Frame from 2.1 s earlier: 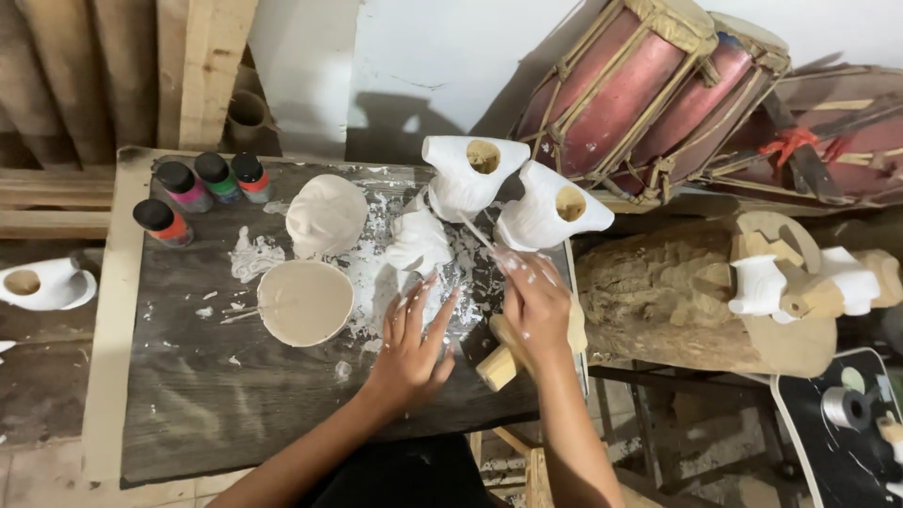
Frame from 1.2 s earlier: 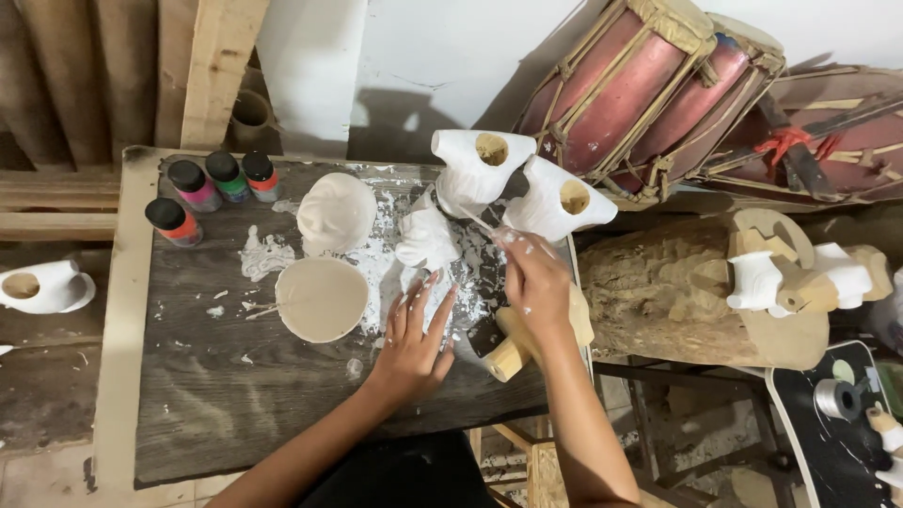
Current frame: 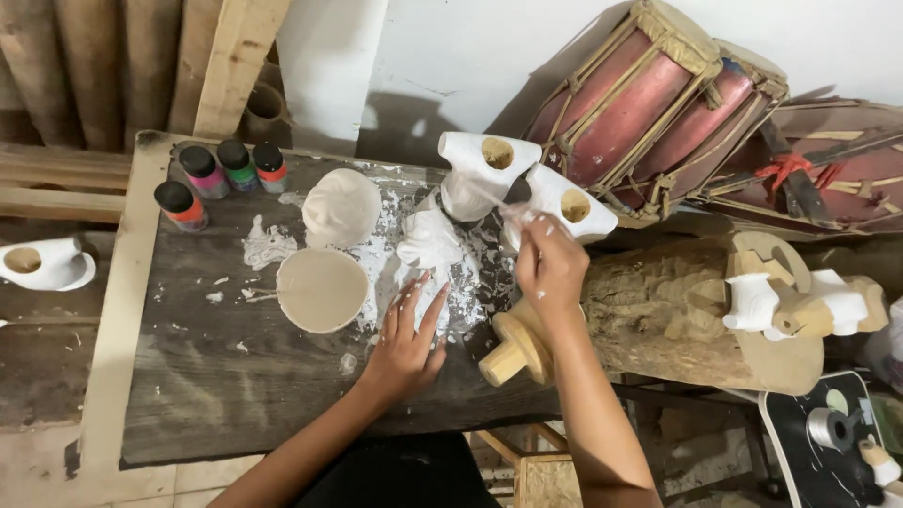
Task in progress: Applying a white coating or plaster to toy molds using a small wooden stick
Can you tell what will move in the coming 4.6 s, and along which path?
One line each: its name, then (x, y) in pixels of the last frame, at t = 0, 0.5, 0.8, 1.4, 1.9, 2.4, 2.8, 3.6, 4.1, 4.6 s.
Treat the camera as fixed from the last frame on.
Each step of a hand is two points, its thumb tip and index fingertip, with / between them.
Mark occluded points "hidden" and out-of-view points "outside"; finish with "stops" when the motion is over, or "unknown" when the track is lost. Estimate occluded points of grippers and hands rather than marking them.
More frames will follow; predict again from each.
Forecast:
small plaster-coated wooden stick: (491, 199) (476, 217) (488, 209) (512, 214) (501, 221) (513, 221) (498, 232) (519, 217) (526, 219) (534, 219)
left hand: (442, 335)/(449, 287) (441, 337)/(448, 292) (439, 339)/(448, 293) (439, 340)/(444, 295) (443, 337)/(452, 291) (450, 329)/(457, 284) (454, 326)/(459, 281) (456, 328)/(457, 281) (453, 323)/(457, 277) (460, 323)/(464, 277)
right hand: (526, 227)/(517, 229) (510, 235)/(493, 234) (513, 228)/(503, 235) (536, 239)/(524, 237) (537, 241)/(523, 243) (547, 245)/(539, 247) (524, 247)/(520, 247) (558, 244)/(545, 242) (556, 252)/(551, 257) (563, 245)/(558, 246)

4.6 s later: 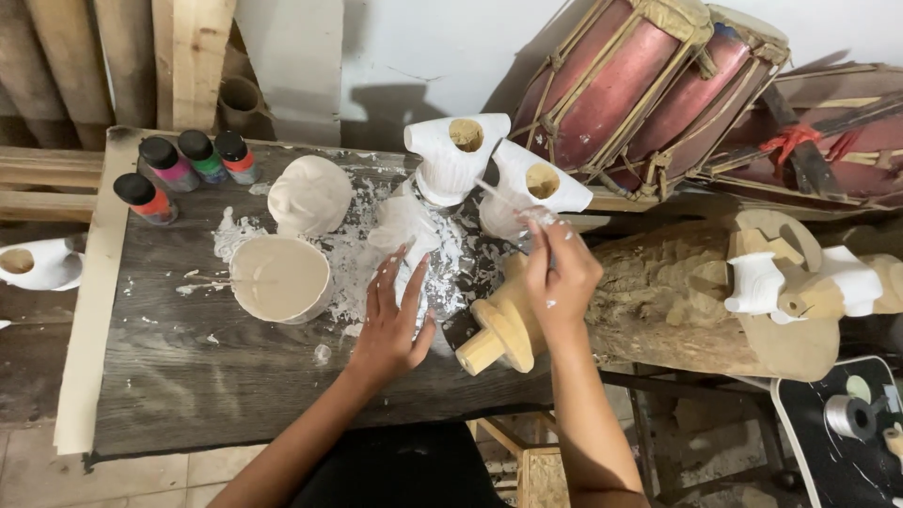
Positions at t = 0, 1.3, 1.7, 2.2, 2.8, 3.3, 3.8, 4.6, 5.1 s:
small plaster-coated wooden stick: (499, 196) (496, 192) (495, 177) (490, 175) (461, 168) (455, 208) (456, 187) (455, 190) (461, 206)
left hand: (432, 308)/(431, 260) (430, 311)/(426, 262) (432, 324)/(427, 268) (430, 326)/(428, 269) (418, 337)/(422, 283) (403, 343)/(414, 287) (407, 342)/(412, 280) (413, 287)/(399, 230) (413, 213)/(380, 160)
right hand: (531, 223)/(526, 224) (533, 226)/(527, 228) (540, 205)/(531, 198) (530, 212)/(524, 207) (500, 205)/(480, 191) (483, 244)/(466, 227) (485, 220)/(464, 200) (480, 223)/(464, 212) (484, 246)/(470, 235)

